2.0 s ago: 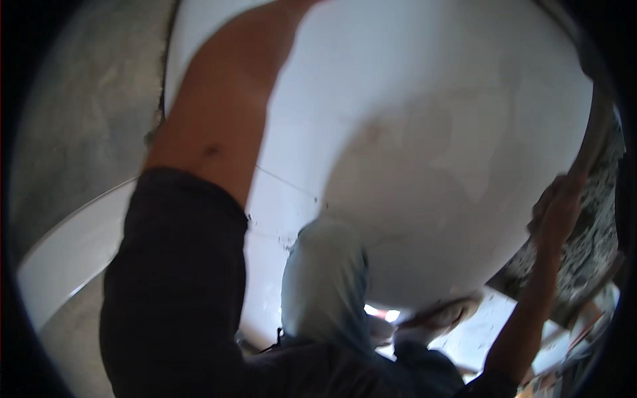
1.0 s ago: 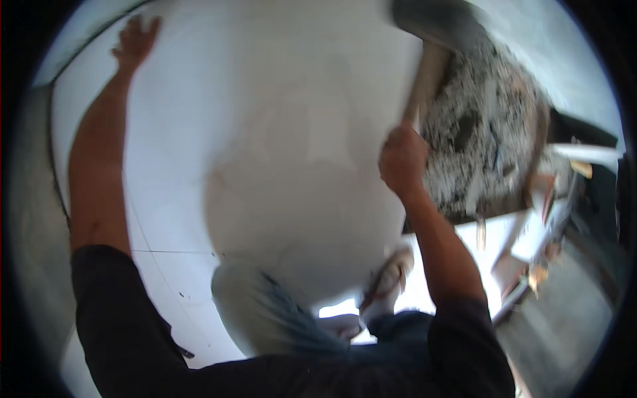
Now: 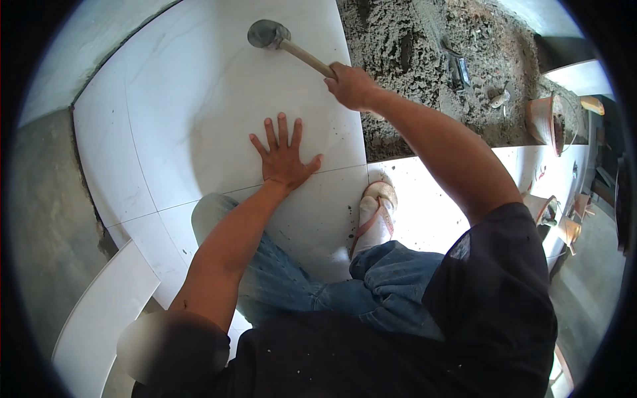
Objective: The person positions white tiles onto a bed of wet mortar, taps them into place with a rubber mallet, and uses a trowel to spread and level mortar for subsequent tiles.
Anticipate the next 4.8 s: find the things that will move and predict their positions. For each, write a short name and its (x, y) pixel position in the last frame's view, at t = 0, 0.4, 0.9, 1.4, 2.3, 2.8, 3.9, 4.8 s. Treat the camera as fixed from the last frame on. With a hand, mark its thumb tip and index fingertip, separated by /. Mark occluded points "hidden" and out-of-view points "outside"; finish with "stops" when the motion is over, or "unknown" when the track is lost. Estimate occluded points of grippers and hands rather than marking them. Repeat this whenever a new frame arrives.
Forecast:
rubber mallet with wooden handle: (287, 45) (222, 48) (214, 54) (220, 46) (215, 48) (206, 56) (437, 143) (434, 189)
left hand: (317, 155)/(293, 119) (325, 173)/(311, 129) (329, 173)/(320, 131) (330, 171)/(321, 130) (342, 173)/(354, 156) (230, 92)/(201, 84) (164, 176)/(146, 182) (174, 191)/(154, 193)
right hand: (315, 75)/(333, 79) (272, 68)/(291, 69) (266, 71)/(284, 80) (271, 68)/(286, 78) (266, 65)/(285, 73) (262, 64)/(278, 60) (449, 176)/(460, 183) (370, 179)/(383, 154)

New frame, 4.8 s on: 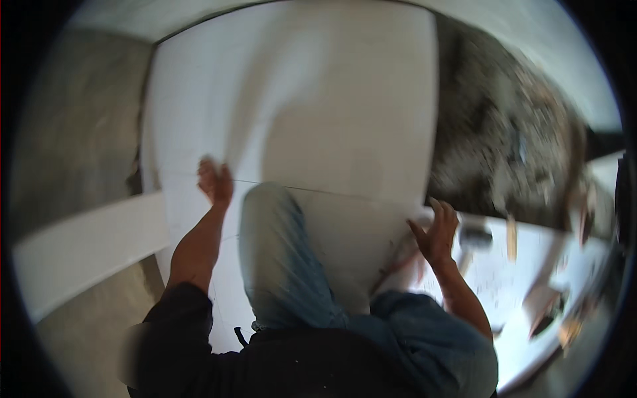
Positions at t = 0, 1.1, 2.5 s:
large white marble-look tile: (323, 99) (323, 99) (320, 81)
left hand: (228, 164)/(207, 156) (239, 84)/(222, 78) (282, 153)/(287, 124)
right hand: (417, 224)/(437, 204) (417, 211)/(426, 204) (466, 149)/(454, 150)

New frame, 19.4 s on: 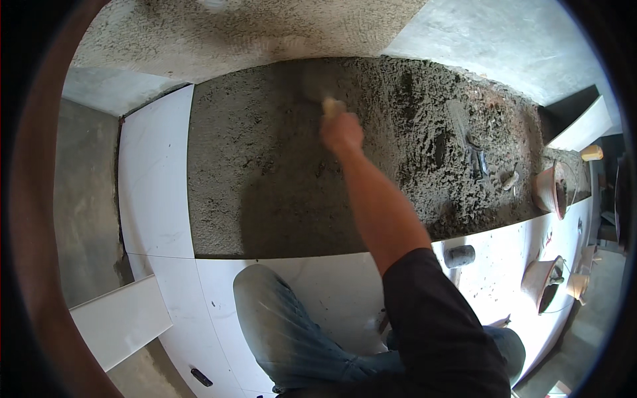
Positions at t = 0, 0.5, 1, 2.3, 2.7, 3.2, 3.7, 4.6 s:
large white marble-look tile: hidden hidden (232, 73) (333, 73) (341, 75) (342, 76) (338, 63) (339, 63)
trowel with wooden handle: (325, 98) (375, 116) (506, 150) (367, 151) (367, 136) (366, 126) (372, 124) (399, 98)
right hand: (329, 118)/(344, 108) (378, 143)/(390, 128) (512, 177)/(519, 171) (391, 160)/(392, 149) (390, 144)/(396, 139) (384, 145)/(388, 139) (389, 139)/(393, 133) (404, 114)/(409, 118)

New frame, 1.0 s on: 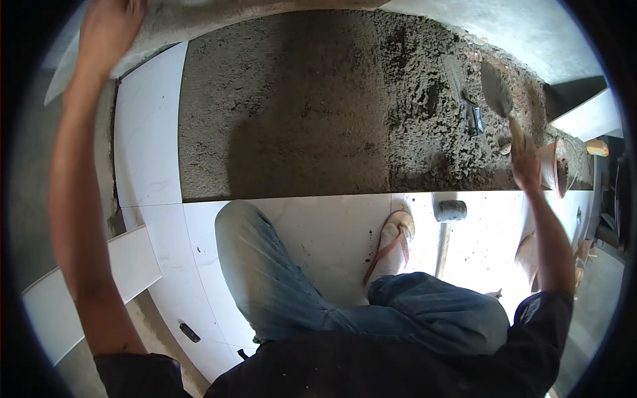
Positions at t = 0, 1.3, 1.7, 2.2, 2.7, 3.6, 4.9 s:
large white marble-look tile: (224, 8) (315, 7) (324, 9) (325, 10) outside outside (324, 15)
trowel with wooden handle: (508, 114) (361, 95) (363, 82) (363, 73) (368, 71) (397, 50) (422, 57)
left hand: outside (159, 35)/(169, 16) (157, 37)/(168, 17) (159, 35)/(170, 17) (157, 27)/(163, 10) (156, 23)/(163, 4) (166, 42)/(170, 21)
right hand: (513, 141)/(521, 138) (386, 105)/(388, 97) (386, 91)/(393, 88) (380, 92)/(385, 88) (385, 87)/(390, 82) (402, 65)/(407, 71) (421, 80)/(428, 83)

